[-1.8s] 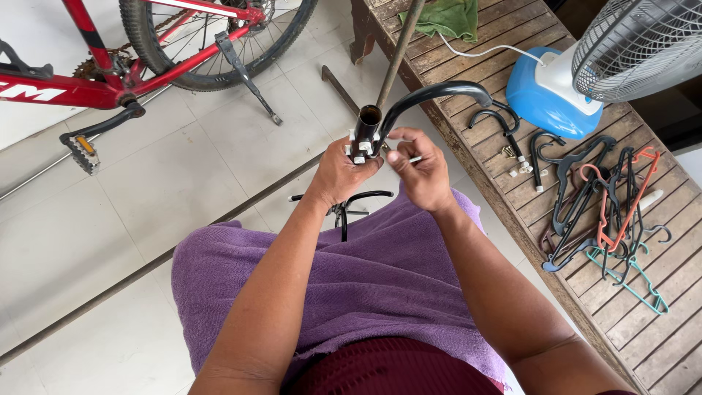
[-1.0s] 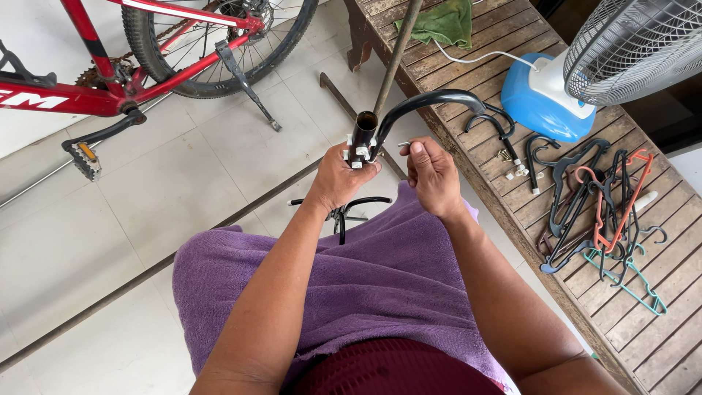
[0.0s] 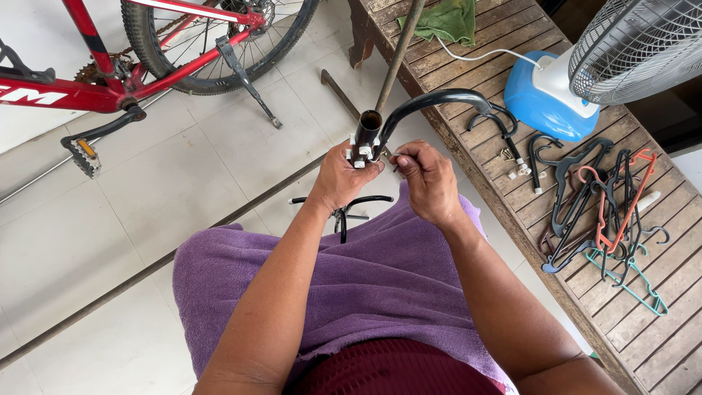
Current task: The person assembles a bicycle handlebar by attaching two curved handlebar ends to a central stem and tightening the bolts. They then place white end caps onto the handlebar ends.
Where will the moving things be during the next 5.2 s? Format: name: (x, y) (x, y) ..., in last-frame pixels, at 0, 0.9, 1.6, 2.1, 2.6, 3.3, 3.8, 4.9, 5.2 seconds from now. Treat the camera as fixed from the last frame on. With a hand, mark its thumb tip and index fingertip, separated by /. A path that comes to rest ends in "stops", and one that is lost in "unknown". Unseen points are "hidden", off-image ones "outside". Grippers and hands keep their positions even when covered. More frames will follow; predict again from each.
small silver hex key: (396, 165) (393, 162) (389, 147) (394, 157) (389, 153) (394, 142) (392, 163) stops
left hand: (384, 165)/(374, 166) (382, 166)/(378, 160) (383, 166)/(377, 161) (381, 164)/(371, 153) (380, 164)/(371, 155) (388, 163)/(377, 157) (386, 163)/(371, 151) (387, 163)/(373, 157) (384, 165)/(375, 167)
right hand: (398, 157)/(397, 158) (395, 152)/(403, 145) (380, 119)/(378, 126) (394, 178)/(398, 182) (394, 141)/(391, 156) (394, 118)/(394, 127) (393, 189)/(392, 190) (384, 195)/(395, 186) (384, 187)/(396, 162)

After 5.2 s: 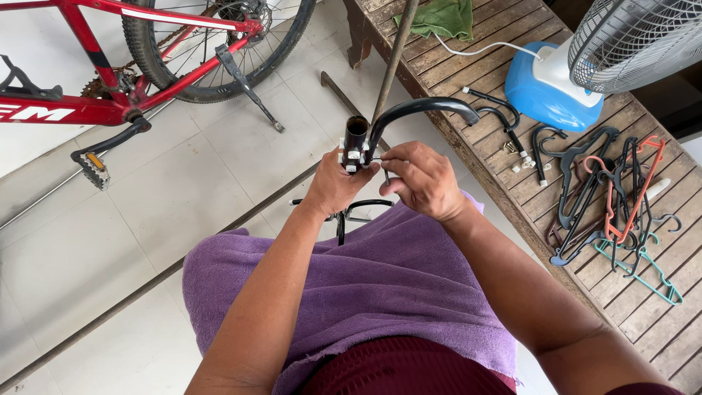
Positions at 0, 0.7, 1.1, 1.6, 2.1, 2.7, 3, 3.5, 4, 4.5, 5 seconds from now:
black metal pole with white fittings: (354, 140) (356, 142) (355, 143) (391, 124) (356, 122) (350, 129) (372, 118) (349, 120) (345, 119) stops
curved black handlebar end: (415, 105) (416, 106) (413, 107) (442, 81) (377, 50) (368, 61) (403, 48) (349, 43) stops
curved black handlebar end: (500, 102) (500, 102) (500, 102) (500, 102) (500, 102) (495, 94) (494, 87) (417, 81) (392, 74) (404, 72) (410, 74)
small silver hex key: (385, 169) (382, 157) (379, 155) (435, 136) hidden hidden hidden hidden hidden hidden hidden
left hand: (380, 167)/(371, 169) (370, 170)/(370, 160) (376, 171)/(373, 159) (416, 137)/(399, 142) (389, 121)/(376, 132) (378, 128)/(364, 135) (397, 140)/(371, 99) (363, 137)/(355, 109) (379, 146)/(360, 121) (378, 129)/(361, 118) (377, 127)/(359, 119)
right hand: (379, 190)/(390, 164) (371, 129)/(367, 136) (378, 136)/(375, 131) (440, 129)/(437, 119) (516, 135)/(521, 144) (514, 113)/(510, 119) (534, 111)/(535, 109) (477, 71)/(473, 67) (439, 65)/(435, 60) (445, 71)/(446, 64) (443, 81)/(441, 73)

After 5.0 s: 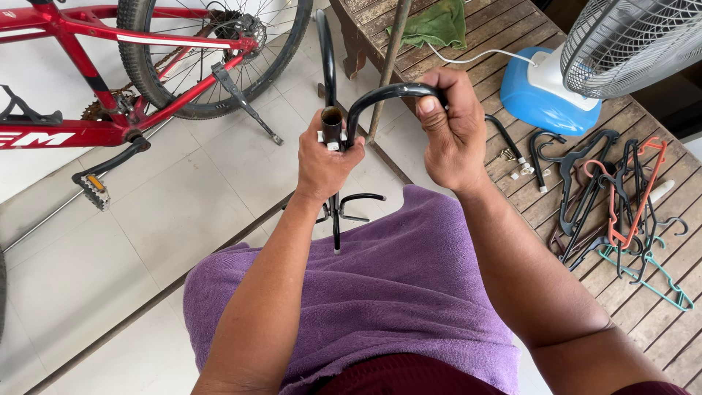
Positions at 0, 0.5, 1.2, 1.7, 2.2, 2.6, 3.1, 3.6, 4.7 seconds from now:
black metal pole with white fittings: (331, 131) (320, 136) (324, 143) (331, 140) (337, 131) (338, 129) (337, 130) (338, 130) (390, 116)
curved black handlebar end: (328, 55) (308, 66) (301, 72) (320, 65) (335, 54) (334, 53) (331, 53) (332, 54) (392, 39)
curved black handlebar end: (384, 93) (374, 95) (376, 117) (386, 104) (380, 92) (382, 93) (379, 84) (384, 89) (453, 68)
small brass bolt: hidden hidden hidden (406, 143) (366, 133) (360, 135) hidden hidden (413, 118)
left hand: (364, 140)/(345, 133) (353, 142)/(336, 130) (358, 149)/(340, 132) (361, 145)/(341, 138) (362, 144)/(345, 125) (364, 143)/(345, 126) (365, 137)/(344, 123) (364, 139)/(342, 122) (411, 122)/(394, 112)
right hand: (422, 96)/(421, 87) (499, 106)/(503, 106) (489, 158)/(493, 156) (414, 151)/(411, 144) (373, 137)/(374, 131) (360, 140)/(366, 128) (359, 124)/(363, 143) (354, 137)/(361, 132) (462, 133)/(464, 132)

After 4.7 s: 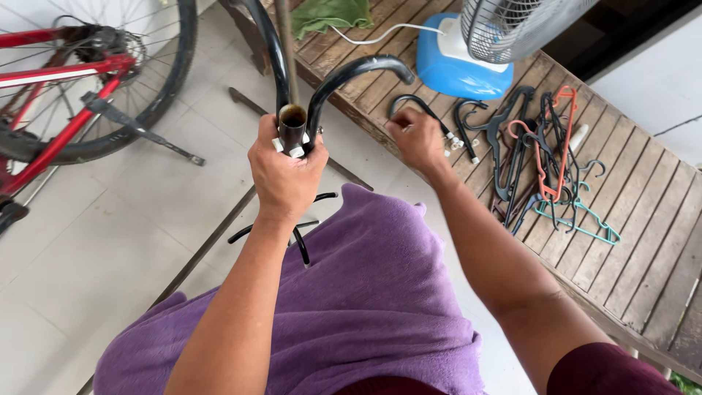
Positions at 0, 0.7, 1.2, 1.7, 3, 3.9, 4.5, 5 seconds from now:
black metal pole with white fittings: (293, 133) (310, 114) (276, 140) (240, 165) (239, 167) (231, 176) stops
curved black handlebar end: (271, 42) (293, 33) (262, 52) (207, 75) (206, 72) (198, 81) (203, 80) (210, 81)
curved black handlebar end: (347, 70) (371, 46) (344, 108) (300, 113) (292, 107) (284, 109) (291, 114) (300, 128)
small brass bolt: (320, 131) (338, 111) (309, 139) hidden hidden hidden hidden hidden
small brass bolt: hidden hidden (368, 147) (275, 177) (266, 189) (265, 195) stops
left hand: (320, 135)/(297, 128) (338, 118)/(317, 105) (321, 149)/(293, 138) (281, 182)/(249, 152) (276, 185)/(240, 164) (275, 194)/(236, 177) (277, 198)/(241, 177) (274, 204)/(252, 176)
right hand: (390, 124)/(392, 122) (442, 146)/(446, 142) (373, 155)/(373, 148) (283, 181)/(284, 171) (257, 180)/(271, 180) (257, 178)/(272, 189) (266, 200)/(276, 192) (271, 183)/(272, 194)

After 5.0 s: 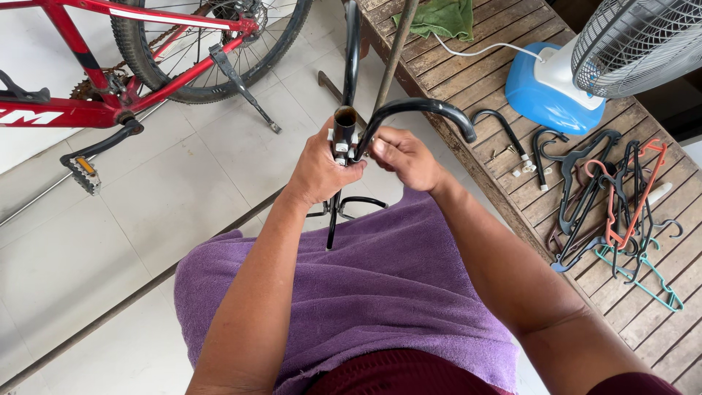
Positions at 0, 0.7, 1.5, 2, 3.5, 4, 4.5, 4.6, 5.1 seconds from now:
small silver hex key: hidden hidden hidden hidden (415, 133) (397, 138) (391, 142) (382, 137) (383, 139)
left hand: (368, 165)/(357, 137) (364, 169)/(357, 136) (367, 164)/(354, 138) (377, 138)/(347, 114) (367, 137)/(338, 114) (374, 136)/(339, 114) (374, 138)/(338, 114) (370, 139)/(338, 114) (375, 146)/(342, 115)
right hand: (375, 144)/(368, 156) (365, 161)/(371, 154) (392, 162)/(387, 146) (401, 152)/(403, 167) (394, 138)/(395, 129) (380, 140)/(389, 135) (376, 141)/(388, 140) (380, 127)/(393, 123) (391, 132)/(379, 142)

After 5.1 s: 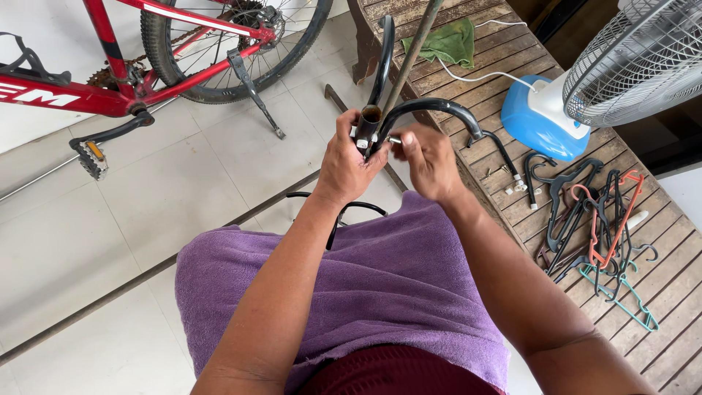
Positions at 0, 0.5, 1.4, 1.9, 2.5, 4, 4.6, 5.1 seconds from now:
small silver hex key: (397, 140) (405, 136) (397, 136) (395, 147) (393, 140) (394, 149) (392, 148) (395, 159)
left hand: (390, 147)/(361, 116) (388, 144)/(358, 112) (385, 145)/(356, 113) (390, 146)/(359, 113) (389, 149)/(361, 117) (384, 161)/(361, 117) stops
right hand: (406, 134)/(392, 144) (404, 143)/(422, 130) (402, 134)/(415, 129) (390, 170)/(392, 172) (391, 111)/(389, 115) (403, 125)/(399, 140) (393, 134)/(394, 139) (397, 157)/(407, 155)

